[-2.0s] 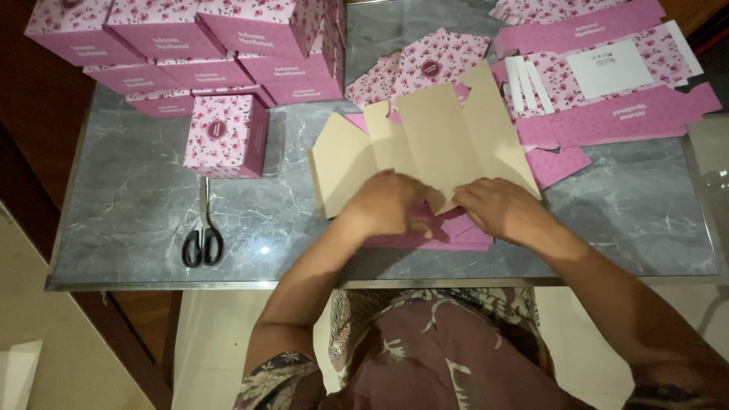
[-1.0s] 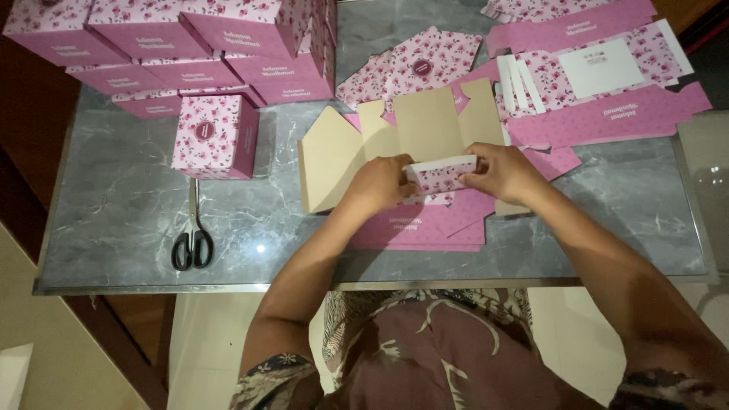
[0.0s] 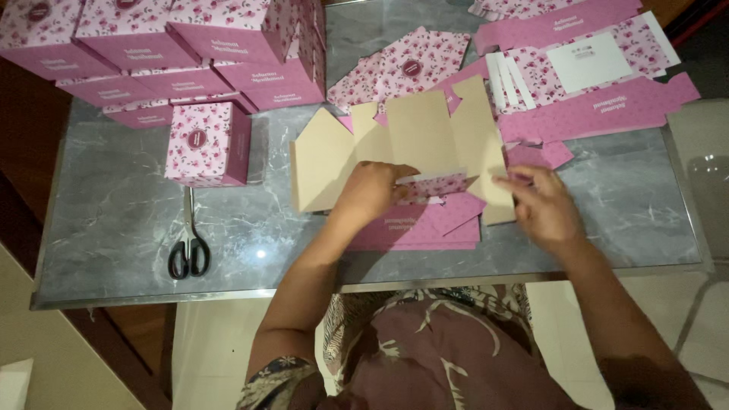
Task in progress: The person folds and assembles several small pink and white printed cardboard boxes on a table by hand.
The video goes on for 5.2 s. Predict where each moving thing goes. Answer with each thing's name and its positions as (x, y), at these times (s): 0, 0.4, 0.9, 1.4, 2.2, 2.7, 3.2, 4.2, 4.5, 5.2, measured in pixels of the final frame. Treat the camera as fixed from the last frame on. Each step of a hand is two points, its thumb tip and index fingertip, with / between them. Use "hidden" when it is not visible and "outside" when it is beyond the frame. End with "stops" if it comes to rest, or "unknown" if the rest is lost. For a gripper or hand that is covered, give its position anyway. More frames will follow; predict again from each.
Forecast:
pink floral cardboard box blank with brown inside: (404, 150) (400, 152) (397, 150) (398, 149) (392, 149) (393, 148) (457, 178) (477, 134) (475, 158) (469, 164)
left hand: (409, 194)/(415, 171) (401, 187)/(404, 171) (438, 208)/(471, 185) (454, 212)/(462, 205) (460, 188)/(460, 186) (458, 195)/(467, 158) (455, 260)/(478, 256) (403, 214)/(424, 196) (368, 204)/(390, 189) (357, 211)/(364, 191)
right hand: (520, 203)/(498, 186) (506, 229)/(474, 209) (483, 230)/(477, 215) (485, 201)/(490, 196) (481, 191)/(488, 165) (499, 177)/(517, 145) (545, 169)/(553, 144) (444, 262)/(431, 229) (458, 265)/(445, 255) (386, 209)/(386, 195)

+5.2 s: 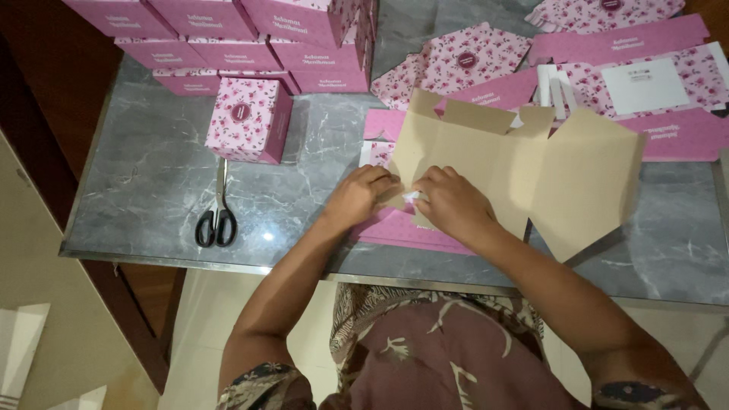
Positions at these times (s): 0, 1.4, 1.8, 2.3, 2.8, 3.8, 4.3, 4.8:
pink floral cardboard box blank with brown inside: (509, 171) (509, 169) (512, 160) (515, 162) (506, 160) (509, 157) (506, 155) (489, 149)
left hand: (386, 204)/(396, 184) (398, 170)/(390, 162) (370, 183)/(392, 174) (418, 218)/(447, 155) (432, 187)/(438, 147) (440, 196)/(467, 177) (462, 197)/(469, 182) (462, 209)/(466, 196)
right hand: (417, 205)/(418, 191) (440, 227)/(442, 190) (461, 226)/(451, 204) (460, 211)/(452, 201) (464, 184)/(456, 166) (511, 217)/(508, 198) (519, 240)/(510, 212) (497, 217)/(491, 205)

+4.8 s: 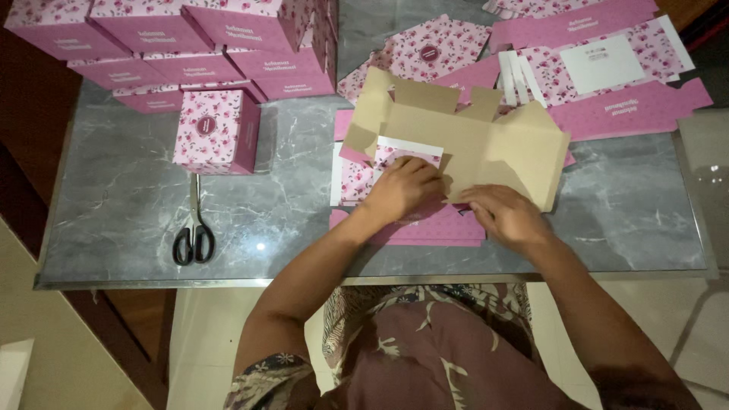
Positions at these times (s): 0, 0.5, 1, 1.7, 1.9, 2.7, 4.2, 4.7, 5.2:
pink floral cardboard box blank with brown inside: (458, 142) (457, 144) (458, 142) (405, 163) (401, 166) (399, 157) (404, 154) (406, 143) (413, 142)
left hand: (438, 203)/(440, 190) (445, 192)/(449, 180) (451, 190)/(453, 162) (396, 202)/(397, 177) (392, 211)/(391, 184) (438, 246)/(448, 216) (354, 211)/(323, 171) (359, 222)/(348, 190) (459, 239)/(445, 192)
right hand: (473, 208)/(465, 196) (471, 190)/(472, 169) (478, 183)/(486, 144) (473, 246)/(453, 211) (479, 234)/(458, 213) (465, 207)/(469, 194) (490, 200)/(492, 192) (499, 153)/(544, 109) (456, 232)/(472, 194)

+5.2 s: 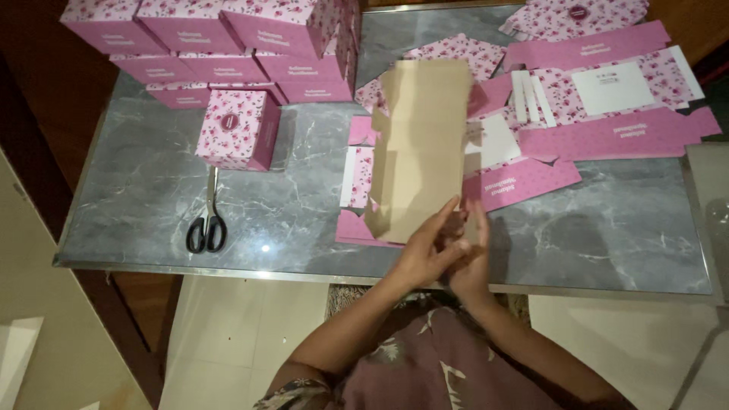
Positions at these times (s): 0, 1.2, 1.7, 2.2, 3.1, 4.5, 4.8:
pink floral cardboard box blank with brown inside: (424, 148) (443, 132) (444, 143) (447, 148) (453, 153) (465, 128) (468, 128)
left hand: (463, 245)/(451, 199) (443, 134)/(454, 161) (437, 139)/(443, 176) (442, 143)/(456, 180) (449, 156)/(484, 158) (419, 167)/(425, 161) (421, 166)/(422, 162)
right hand: (460, 239)/(478, 203) (499, 172)/(499, 168) (490, 187)/(487, 180) (487, 192)/(484, 188) (479, 192)/(483, 187) (496, 172)/(514, 133) (494, 170)/(498, 162)

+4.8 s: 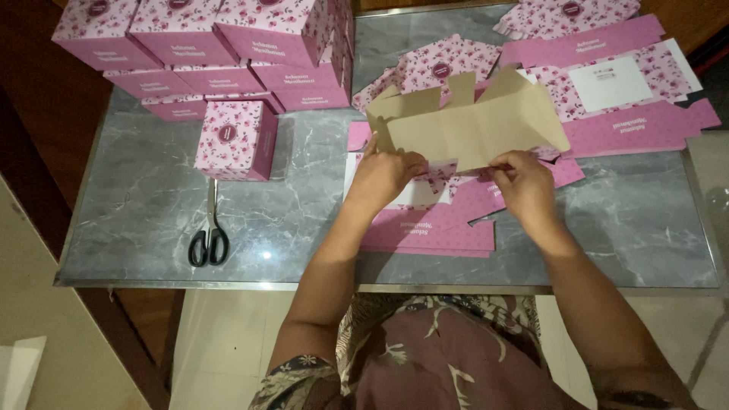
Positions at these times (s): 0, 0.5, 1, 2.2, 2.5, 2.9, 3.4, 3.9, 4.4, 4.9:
pink floral cardboard box blank with brown inside: (465, 130) (450, 123) (440, 121) (420, 115) (414, 116) (421, 115) (438, 99) (473, 127) (423, 155) (420, 157)
left hand: (419, 169)/(420, 165) (424, 171)/(421, 169) (421, 173)/(419, 170) (421, 177)/(424, 171) (422, 174)/(424, 165) (340, 120)/(346, 105) (386, 138)/(367, 105) (443, 174)/(426, 133) (420, 181)/(408, 140) (410, 175)/(407, 169)
right hand: (493, 170)/(497, 161) (459, 172)/(457, 166) (449, 174)/(446, 169) (438, 168)/(435, 158) (435, 176)/(429, 155) (441, 170)/(437, 160) (440, 161)/(431, 156) (519, 112)/(492, 94) (440, 171)/(427, 153) (451, 161)/(454, 149)

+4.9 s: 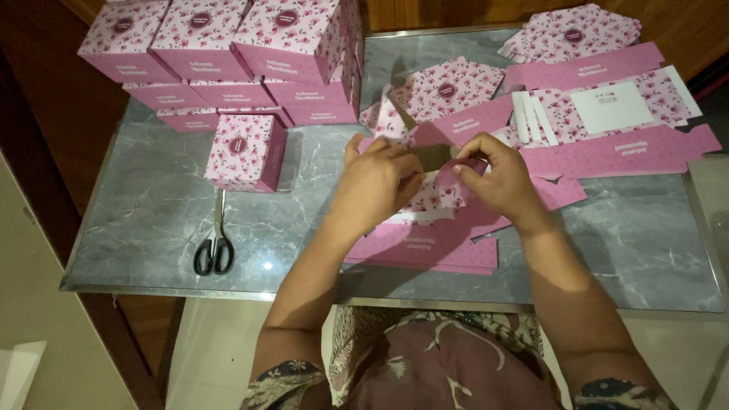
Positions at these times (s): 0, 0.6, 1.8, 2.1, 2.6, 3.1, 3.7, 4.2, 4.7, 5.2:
pink floral cardboard box blank with brown inside: (427, 165) (419, 167) (406, 167) (405, 155) (402, 125) (408, 158) (411, 166) (416, 168) (413, 168) (429, 172)
left hand: (417, 182)/(414, 175) (420, 182)/(416, 176) (402, 186)/(400, 178) (409, 191)/(411, 180) (401, 160)/(390, 174) (394, 166)/(406, 181) (410, 178)/(418, 197) (421, 186)/(430, 199) (422, 194)/(434, 198) (424, 244)/(413, 188)
right hand: (457, 169)/(460, 158) (441, 180)/(443, 171) (429, 185)/(428, 179) (423, 192)/(426, 186) (417, 189)/(431, 166) (427, 190)/(419, 178) (429, 190)/(424, 177) (431, 188)/(424, 175) (427, 203)/(431, 161) (465, 167)/(489, 131)

